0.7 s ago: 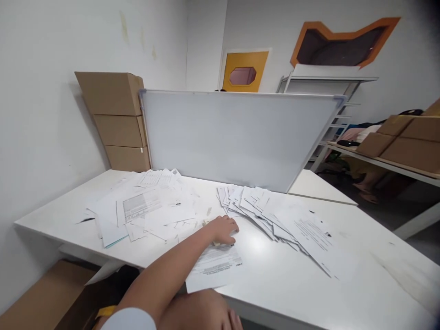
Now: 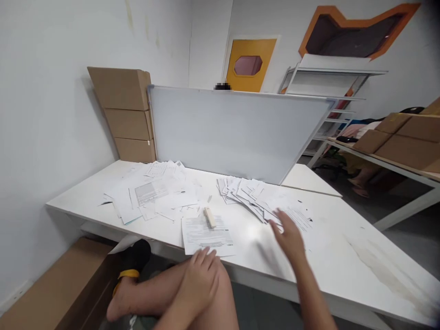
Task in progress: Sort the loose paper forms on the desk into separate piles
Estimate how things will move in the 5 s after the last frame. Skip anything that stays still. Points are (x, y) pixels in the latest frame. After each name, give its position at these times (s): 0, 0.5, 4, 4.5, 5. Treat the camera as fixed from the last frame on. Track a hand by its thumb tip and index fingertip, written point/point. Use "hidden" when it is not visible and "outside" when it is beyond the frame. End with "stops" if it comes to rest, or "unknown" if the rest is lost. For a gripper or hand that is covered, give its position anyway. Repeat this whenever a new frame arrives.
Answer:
white printed form: (207, 237) (209, 236) (133, 199) stops
white sheet with lines of text: (296, 218) (297, 220) (226, 254) (215, 247) (214, 238)
left hand: (218, 271)/(223, 254) (190, 250)/(202, 240) unknown
right hand: (270, 226)/(272, 215) (287, 230)/(293, 227) (249, 278)/(233, 264) (238, 269)/(225, 257) (231, 269)/(219, 253)

